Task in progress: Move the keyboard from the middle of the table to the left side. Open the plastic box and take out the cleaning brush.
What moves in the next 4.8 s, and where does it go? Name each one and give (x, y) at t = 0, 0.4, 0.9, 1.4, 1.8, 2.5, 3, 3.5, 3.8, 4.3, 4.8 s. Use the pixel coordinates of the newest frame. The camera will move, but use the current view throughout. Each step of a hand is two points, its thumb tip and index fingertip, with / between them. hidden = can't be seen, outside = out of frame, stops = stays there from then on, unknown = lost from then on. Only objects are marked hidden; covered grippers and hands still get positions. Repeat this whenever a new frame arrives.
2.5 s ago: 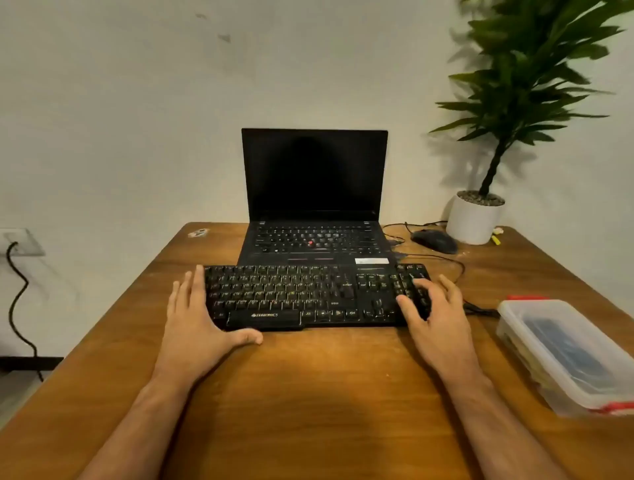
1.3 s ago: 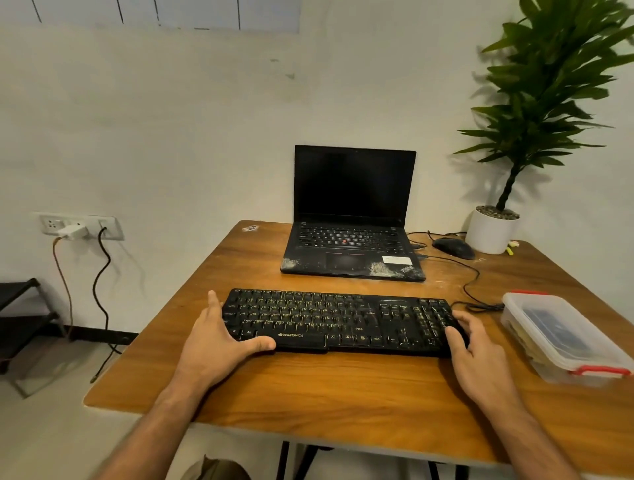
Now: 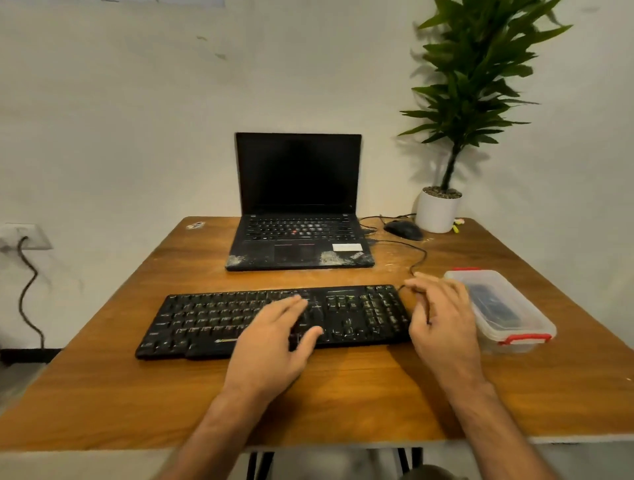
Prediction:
clear plastic box with red latches: (497, 319) (489, 317) (492, 318) (492, 316) (490, 311) (494, 316) (497, 316) (489, 318) (494, 318) (517, 320) (507, 309)
clear plastic lid: (498, 303) (492, 301) (495, 301) (494, 300) (495, 296) (547, 312) (544, 313) (568, 323) stops
black cleaning brush: hidden hidden hidden hidden hidden (493, 306) (493, 306) (484, 303) (482, 305) (498, 263) (380, 260)
left hand: (321, 325)/(307, 291) (472, 278)/(466, 261) (488, 291)/(461, 268) (491, 293)/(459, 266) (450, 273)/(453, 275) (468, 280)/(445, 264) (470, 283)/(445, 264) (473, 284)/(451, 266) (474, 285)/(456, 269) (496, 285)/(466, 255) (365, 268)/(357, 251)
right hand: (421, 297)/(408, 280) (538, 326)/(525, 310) (518, 338)/(521, 297) (491, 323)/(520, 290) (488, 318)/(513, 296) (567, 332)/(614, 325) (569, 322)/(584, 312) (501, 287)/(507, 290) (475, 290)/(495, 290) (503, 252)/(504, 260) (375, 262)/(370, 257)

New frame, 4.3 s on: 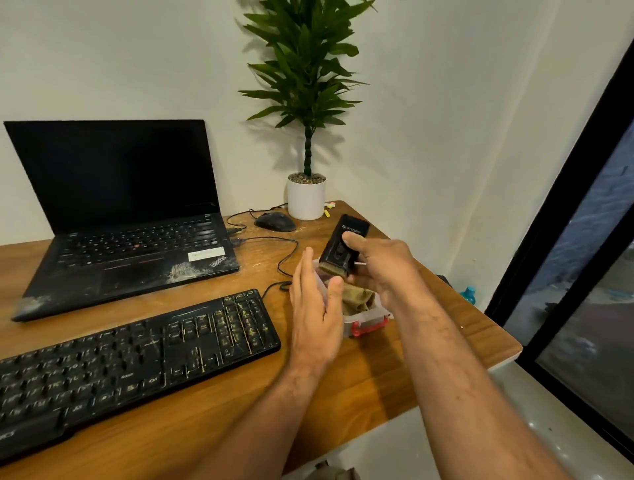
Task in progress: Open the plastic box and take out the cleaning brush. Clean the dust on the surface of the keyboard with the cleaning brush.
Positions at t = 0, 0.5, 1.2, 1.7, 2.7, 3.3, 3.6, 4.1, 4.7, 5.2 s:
black external keyboard: (114, 366) (114, 366) (114, 366) (114, 366) (117, 367) (114, 368) (100, 371) stops
clear plastic box with red latches: (355, 307) (338, 301) hidden hidden hidden hidden hidden hidden hidden hidden
black cleaning brush: (343, 246) (213, 269) outside outside outside outside outside outside outside outside
left hand: (337, 272)/(310, 244) (182, 287)/(170, 267) outside outside outside outside outside outside outside outside
right hand: (343, 235)/(346, 243) (200, 275)/(201, 268) outside outside outside outside outside outside outside outside

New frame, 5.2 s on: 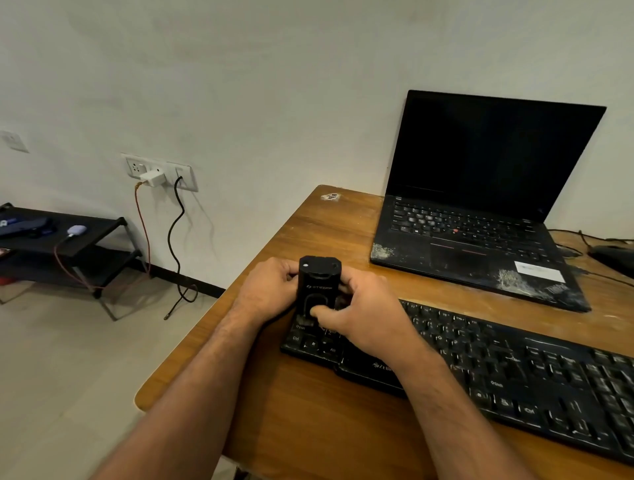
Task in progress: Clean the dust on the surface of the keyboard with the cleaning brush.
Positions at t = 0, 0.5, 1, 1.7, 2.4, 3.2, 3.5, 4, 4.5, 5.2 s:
black external keyboard: (461, 358) (462, 355) (466, 361) (469, 363) (472, 368) (477, 365) (481, 365) (492, 367) (483, 382) (469, 393)
black cleaning brush: (318, 291) (337, 277) (339, 276) (359, 259) (347, 270) (355, 274) (354, 273) (363, 272) (380, 263) (352, 276)
left hand: (306, 278)/(316, 295) (311, 274)/(319, 280) (309, 275)/(324, 276) (309, 276)/(334, 276) (308, 276)/(335, 279) (308, 276)/(335, 277) (313, 274)/(334, 278) (322, 279)/(337, 279) (325, 278)/(337, 280) (322, 281)/(334, 286)
right hand: (311, 310)/(308, 275) (327, 295)/(330, 267) (333, 293)/(337, 265) (350, 273)/(357, 252) (342, 287)/(343, 259) (349, 287)/(352, 258) (349, 287)/(351, 262) (356, 286)/(360, 253) (371, 281)/(374, 248) (345, 299)/(344, 269)

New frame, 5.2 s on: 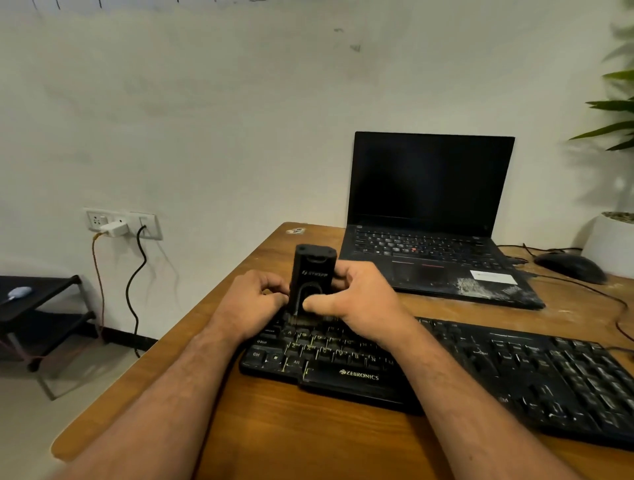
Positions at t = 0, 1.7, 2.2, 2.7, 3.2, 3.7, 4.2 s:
black cleaning brush: (311, 283) (317, 297) (272, 323) (284, 323) (312, 288) (320, 285) (333, 269)
right hand: (306, 307)/(303, 277) (312, 322)/(306, 289) (274, 351)/(266, 318) (289, 349)/(272, 317) (304, 312)/(304, 281) (313, 305)/(316, 272) (327, 284)/(331, 259)

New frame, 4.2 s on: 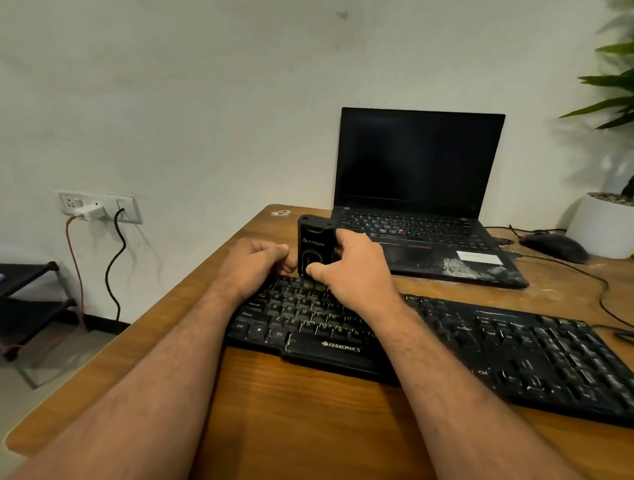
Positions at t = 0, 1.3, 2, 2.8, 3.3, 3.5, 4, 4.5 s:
black cleaning brush: (316, 249) (299, 258) (301, 266) (299, 284) (304, 288) (318, 276) (316, 279) (296, 302)
left hand: (285, 245)/(294, 265) (283, 251)/(276, 269) (289, 250)/(288, 269) (293, 254)/(280, 268) (290, 253)/(279, 272) (292, 254)/(293, 275) (290, 252)/(291, 274) (294, 251)/(279, 273)
right hand: (309, 265)/(314, 239) (293, 276)/(295, 247) (297, 287)/(294, 257) (295, 306)/(287, 267) (305, 310)/(292, 278) (315, 303)/(305, 267) (314, 306)/(302, 269) (301, 331)/(287, 305)

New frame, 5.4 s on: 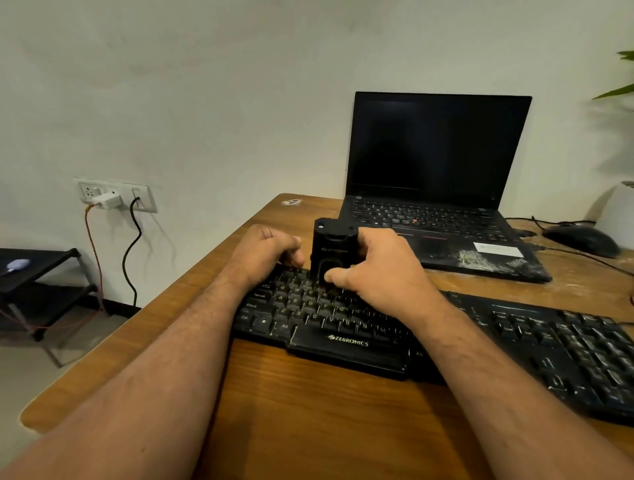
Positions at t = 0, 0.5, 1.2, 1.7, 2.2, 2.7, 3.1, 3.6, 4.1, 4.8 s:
black cleaning brush: (334, 252) (320, 265) (328, 252) (323, 258) (338, 243) (341, 241) (336, 242) (324, 248) (318, 255) (332, 259)
right hand: (326, 276)/(325, 243) (317, 288)/(311, 257) (322, 272)/(321, 241) (319, 279)/(315, 247) (330, 267)/(332, 231) (334, 260)/(337, 228) (328, 262)/(332, 231) (314, 275)/(313, 238) (310, 278)/(310, 247) (323, 287)/(321, 252)

